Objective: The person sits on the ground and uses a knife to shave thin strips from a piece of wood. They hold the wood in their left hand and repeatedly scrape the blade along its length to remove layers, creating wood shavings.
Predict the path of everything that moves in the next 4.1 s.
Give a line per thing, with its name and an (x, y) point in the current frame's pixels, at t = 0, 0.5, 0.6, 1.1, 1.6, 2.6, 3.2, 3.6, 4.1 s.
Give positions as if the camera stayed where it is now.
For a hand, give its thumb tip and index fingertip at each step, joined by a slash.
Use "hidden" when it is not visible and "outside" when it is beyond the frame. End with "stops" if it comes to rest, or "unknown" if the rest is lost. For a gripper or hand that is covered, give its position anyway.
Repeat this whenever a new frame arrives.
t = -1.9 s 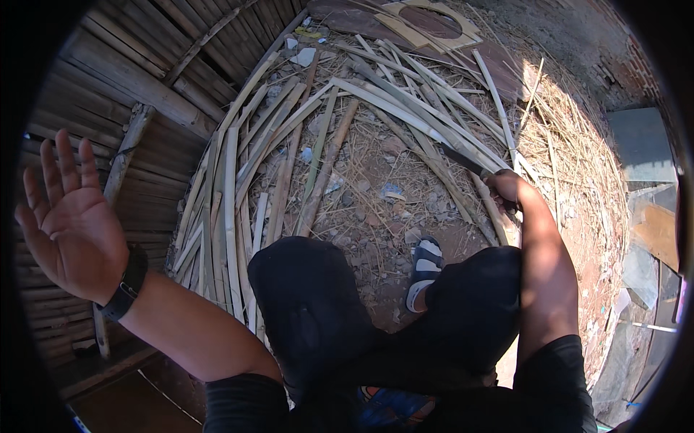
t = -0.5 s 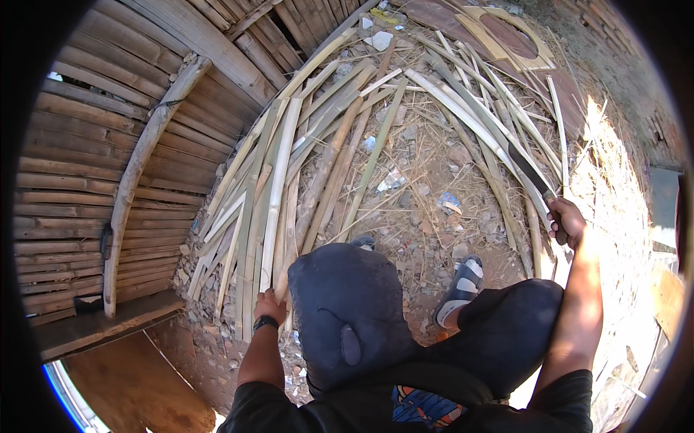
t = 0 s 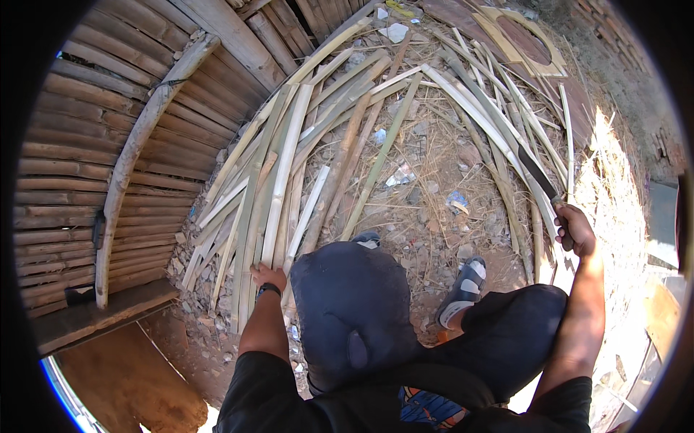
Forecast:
long knife with wooden handle: (544, 184) (539, 177) (540, 175) (547, 143) (528, 122) (529, 115) (557, 98) (445, 165) (457, 177)
wide split bamboo strip: (280, 186) (301, 196) (292, 197) (313, 191) (380, 144) (373, 69) (310, 97) (317, 107) (316, 108)
left hand: (279, 267)/(260, 263) (270, 266)/(265, 261) (259, 255)/(251, 246) (264, 228)/(254, 204) (383, 160)/(350, 166) unknown
right hand: (560, 207)/(556, 211) (555, 200)/(553, 208) (557, 199)/(554, 207) (555, 191)/(559, 177) (538, 188)/(542, 159) (543, 187)/(549, 161) (558, 173)/(557, 154) (446, 230)/(456, 213) (453, 220)/(463, 207)

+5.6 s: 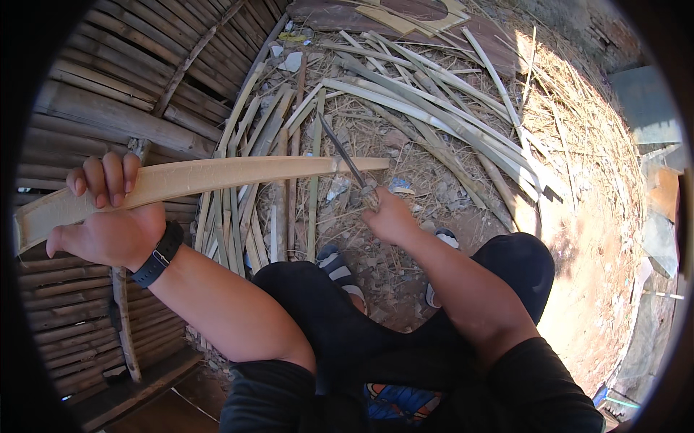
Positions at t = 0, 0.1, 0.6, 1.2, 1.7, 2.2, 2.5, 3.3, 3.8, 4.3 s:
long knife with wooden handle: (350, 165) (304, 166) (314, 165) (332, 165) (349, 163) (310, 159) (362, 169) (267, 165) (278, 175) (296, 182)
wide split bamboo strip: (215, 173) (218, 175) (222, 182) (231, 180) (235, 179) (231, 175) (207, 175) (209, 174) (218, 177) (219, 180)
left hand: (49, 259)/(83, 189) (49, 258)/(82, 195) (56, 275)/(85, 230) (59, 281)/(86, 235) (57, 287)/(82, 238) (48, 275)/(82, 213) (51, 268)/(83, 202) (47, 263)/(82, 191) (55, 257)/(86, 187) (62, 254)/(94, 192)
right hand: (366, 213)/(376, 195) (337, 228)/(343, 204) (358, 214)/(357, 194) (358, 219)/(365, 198) (365, 212)/(375, 196) (336, 210)/(346, 197) (367, 203)/(378, 202) (317, 225)/(323, 202) (316, 236)/(325, 216) (326, 238)/(334, 213)

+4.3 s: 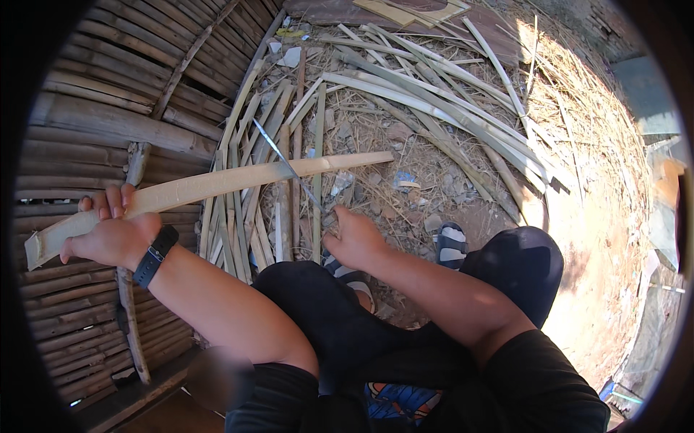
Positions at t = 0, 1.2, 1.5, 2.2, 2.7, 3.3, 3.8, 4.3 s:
long knife with wooden handle: (297, 180) (260, 188) (333, 172) (333, 173) (368, 174) (357, 173) (359, 175) (331, 179)
wide split bamboo strip: (217, 182) (220, 181) (222, 181) (224, 180) (221, 180) (226, 180) (227, 178) (219, 199)
left hand: (62, 265)/(91, 201) (59, 260)/(89, 199) (63, 255)/(93, 201) (65, 254)/(95, 199) (62, 258)/(92, 198) (62, 256)/(91, 199) (57, 253)/(88, 195) (41, 318)/(55, 264)
right hand: (329, 236)/(337, 210) (320, 238)/(326, 213) (358, 224)/(367, 213) (355, 228)/(364, 213) (382, 219)/(391, 208) (370, 220)/(379, 207) (370, 224)/(381, 209) (349, 236)/(361, 223)

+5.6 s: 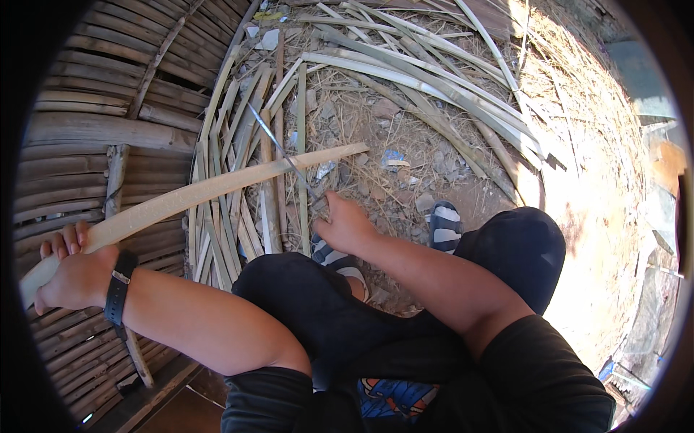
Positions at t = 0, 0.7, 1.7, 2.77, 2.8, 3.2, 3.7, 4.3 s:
long knife with wooden handle: (292, 163) (306, 182) (321, 166) (340, 164) (327, 158) (336, 162) (302, 166) (309, 164)
right hand: (322, 222)/(331, 205) (337, 228)/(347, 210) (343, 218)/(353, 205) (351, 208)/(358, 197) (345, 207)/(352, 195) (348, 209)/(360, 197) (327, 216)/(335, 198) (332, 219)/(336, 201)

